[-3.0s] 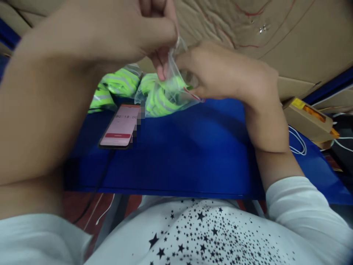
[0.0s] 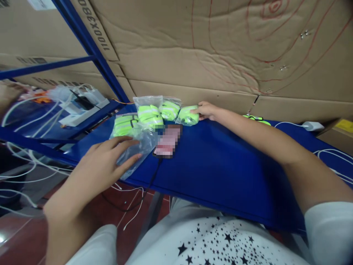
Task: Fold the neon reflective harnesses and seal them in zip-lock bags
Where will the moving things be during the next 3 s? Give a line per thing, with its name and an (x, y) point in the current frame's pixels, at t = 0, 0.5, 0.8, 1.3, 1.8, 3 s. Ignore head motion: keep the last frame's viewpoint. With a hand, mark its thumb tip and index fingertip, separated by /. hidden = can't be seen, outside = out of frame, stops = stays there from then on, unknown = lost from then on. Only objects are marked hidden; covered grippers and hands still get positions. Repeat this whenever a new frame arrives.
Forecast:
neon reflective harness: (189, 115) (219, 124) (229, 134) (224, 142) (222, 144) (213, 96)
clear zip-lock bag: (189, 115) (218, 122) (231, 137) (228, 147) (224, 150) (209, 98)
left hand: (138, 154)/(139, 143) (205, 150)/(200, 117) (220, 146)/(220, 132) (229, 167)/(222, 160) (224, 165)/(224, 166) (194, 101)/(187, 101)
right hand: (187, 112)/(193, 104) (228, 128)/(234, 114) (239, 138)/(241, 134) (230, 158)/(231, 157) (226, 164)/(228, 164) (229, 95)/(226, 99)

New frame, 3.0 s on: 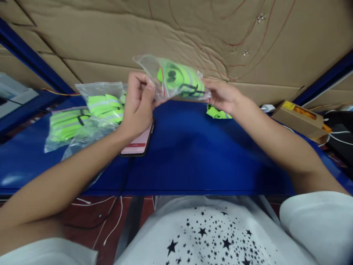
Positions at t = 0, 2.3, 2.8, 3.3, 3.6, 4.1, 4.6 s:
neon reflective harness: (181, 79) (195, 102) stops
neon reflective harness: (105, 108) (105, 108) (105, 108) (105, 108) (108, 112) (109, 109) (111, 120)
clear zip-lock bag: (85, 142) hidden hidden (266, 113) stops
clear zip-lock bag: (172, 78) (266, 50) (268, 87) (269, 108) stops
clear zip-lock bag: (102, 102) (102, 102) (102, 102) (102, 102) (105, 105) (101, 102) (101, 109)
left hand: (158, 85)/(152, 87) (232, 73)/(224, 80) (237, 87)/(233, 100) (103, 91)/(84, 83) (102, 93)/(90, 83) (99, 86)/(99, 85) (115, 90)/(108, 100)
right hand: (200, 80)/(196, 85) (307, 90)/(311, 80) unknown

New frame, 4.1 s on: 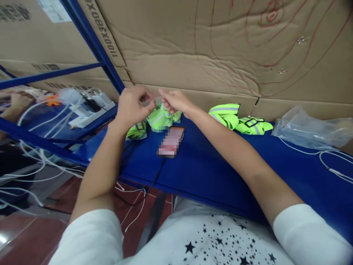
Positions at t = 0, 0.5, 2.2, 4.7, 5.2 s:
neon reflective harness: (159, 119) (159, 126) (160, 126) (252, 111) (252, 111)
left hand: (155, 102)/(154, 101) (164, 105)/(158, 111) (162, 99)/(158, 105) (162, 121)/(158, 113) (162, 118)/(171, 114)
right hand: (153, 88)/(163, 103) (162, 103)/(161, 106) (159, 121)/(168, 118) (223, 90)/(222, 89) (212, 97)/(210, 97)

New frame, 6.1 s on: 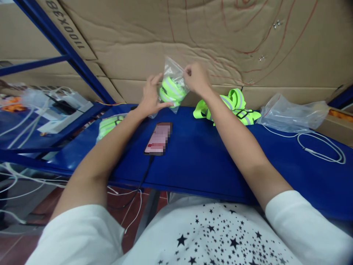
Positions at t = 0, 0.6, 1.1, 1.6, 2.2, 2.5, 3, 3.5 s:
neon reflective harness: (172, 91) (171, 97) (181, 115) (183, 114) (182, 115) (182, 115) (183, 115) (184, 102)
clear zip-lock bag: (174, 85) (168, 88) (178, 112) (178, 111) (178, 112) (179, 113) (181, 112) (180, 95)
left hand: (176, 105)/(160, 75) (155, 78)/(155, 82) (168, 97)/(169, 103) (170, 102)/(172, 105) (172, 105)/(173, 107) (169, 99)/(174, 105) (172, 103)/(175, 107) (178, 109)/(168, 97)
right hand: (183, 75)/(181, 79) (169, 75)/(166, 82) (170, 98)/(171, 105) (170, 105)/(173, 104) (175, 104)/(172, 107) (172, 106)/(174, 107) (172, 105)/(175, 107) (181, 75)/(182, 82)

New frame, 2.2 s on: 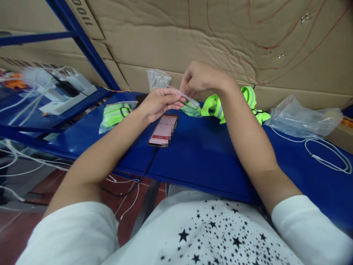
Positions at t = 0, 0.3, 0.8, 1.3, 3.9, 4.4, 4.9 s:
neon reflective harness: (191, 107) (191, 108) (192, 108) (194, 94) (231, 95) stops
neon reflective harness: (116, 115) (116, 115) (116, 115) (116, 115) (116, 115) (116, 115) (131, 103)
clear zip-lock bag: (189, 104) (190, 105) (191, 104) (192, 86) (174, 90) (173, 96) (173, 96)
clear zip-lock bag: (116, 116) (116, 116) (116, 116) (116, 116) (116, 116) (116, 116) (131, 98)
left hand: (182, 96)/(183, 98) (179, 89)/(184, 96) (183, 94)/(185, 99) (189, 101)/(179, 87) (172, 95)/(158, 79) (145, 94)/(136, 89) (139, 105)/(125, 87)
right hand: (186, 95)/(183, 98) (182, 97)/(185, 98) (182, 96)/(185, 98) (196, 64)/(195, 72) (241, 51)/(240, 58) (208, 76)/(206, 78) (202, 81)/(202, 81)

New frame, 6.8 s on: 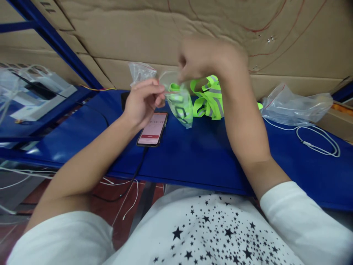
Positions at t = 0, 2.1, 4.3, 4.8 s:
neon reflective harness: (180, 104) (221, 83) stops
clear zip-lock bag: (177, 99) (149, 79) (147, 92) (147, 92)
left hand: (169, 86)/(159, 97) (150, 79)/(127, 65) unknown

